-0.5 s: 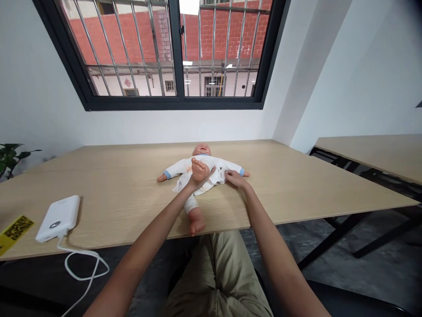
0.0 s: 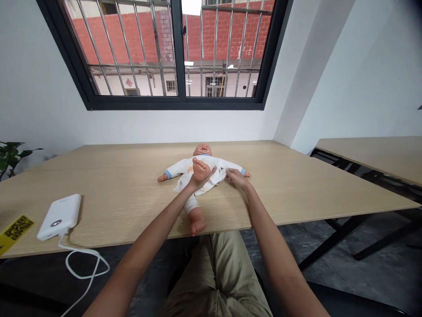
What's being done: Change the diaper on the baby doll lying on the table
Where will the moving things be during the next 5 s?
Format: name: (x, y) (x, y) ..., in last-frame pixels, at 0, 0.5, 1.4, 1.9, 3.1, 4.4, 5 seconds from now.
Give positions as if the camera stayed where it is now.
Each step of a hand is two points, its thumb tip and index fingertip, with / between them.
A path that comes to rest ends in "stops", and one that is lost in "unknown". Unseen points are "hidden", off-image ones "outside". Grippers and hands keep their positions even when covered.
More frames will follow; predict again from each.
right hand: (225, 173)/(227, 176) (228, 164)/(228, 164) (219, 171)/(219, 171) (218, 169)/(218, 170) (216, 169)/(218, 166) (215, 171)/(214, 168) (214, 172)/(213, 169)

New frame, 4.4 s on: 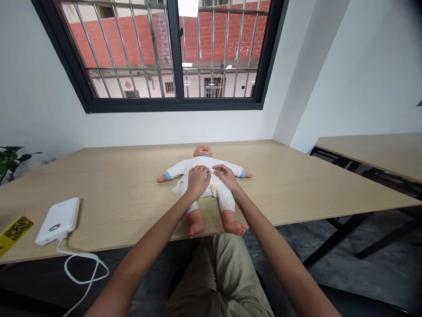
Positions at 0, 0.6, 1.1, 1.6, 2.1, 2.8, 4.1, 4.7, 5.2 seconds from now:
left hand: (209, 173)/(210, 174) (209, 175)/(210, 174) (212, 172)/(214, 171) (218, 168)/(218, 170) (215, 169)/(215, 171) (223, 174)/(224, 179) (206, 168)/(209, 166) (210, 173)/(210, 172) (187, 169)/(185, 168)
right hand: (214, 172)/(213, 168) (214, 173)/(212, 170) (219, 167)/(221, 172) (222, 167)/(221, 168) (222, 168)/(225, 166) (228, 164)/(233, 168) (216, 171)/(215, 167) (216, 173)/(214, 167) (231, 166)/(230, 166)

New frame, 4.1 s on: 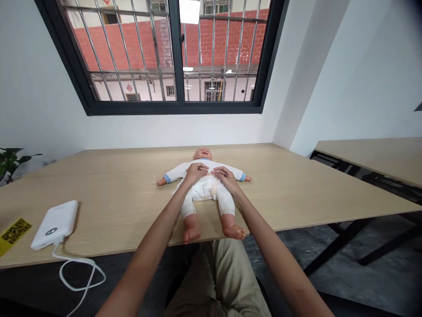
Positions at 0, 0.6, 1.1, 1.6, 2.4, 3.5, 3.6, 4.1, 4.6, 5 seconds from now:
left hand: (206, 172)/(209, 170) (210, 177)/(210, 175) (187, 172)/(185, 171) (175, 185)/(171, 184) (180, 190)/(182, 183) (179, 175)/(178, 169) (177, 175)/(177, 170) (170, 173)/(174, 175) (179, 171)/(182, 172) (187, 173)/(192, 175)
right hand: (216, 174)/(215, 171) (216, 176)/(214, 170) (231, 169)/(230, 170) unknown

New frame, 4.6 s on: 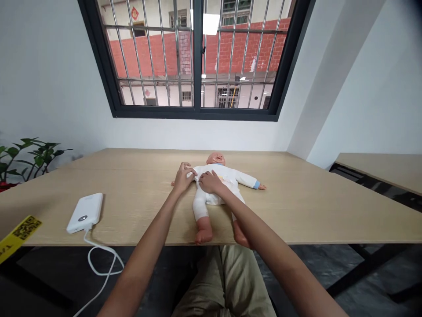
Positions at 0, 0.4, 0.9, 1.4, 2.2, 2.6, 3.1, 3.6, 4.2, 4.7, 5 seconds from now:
left hand: (193, 173)/(197, 175) (202, 176)/(206, 178) (207, 178)/(212, 178) (211, 178)/(211, 179) (209, 179)/(212, 181) (207, 180)/(211, 176) (207, 181)/(213, 180) (207, 182)/(211, 182) (207, 182)/(211, 182) (208, 181)/(210, 184) (207, 181)/(210, 177)
right hand: (199, 181)/(197, 181) (209, 176)/(208, 174) (217, 178)/(213, 176) (215, 178)/(214, 175) (244, 177)/(242, 176) (241, 181)/(239, 179) stops

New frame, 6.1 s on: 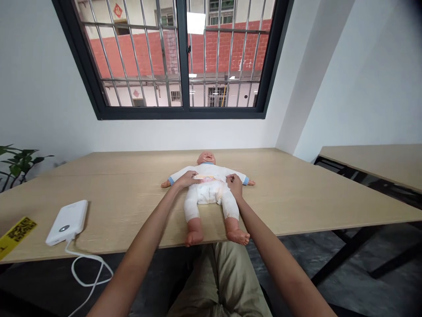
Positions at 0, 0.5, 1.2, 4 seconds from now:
white disposable diaper: (209, 191) (209, 191) (209, 191) (213, 199)
left hand: (204, 182)/(198, 180) (204, 177)/(194, 181) (205, 182)/(196, 182) (200, 174)/(199, 170)

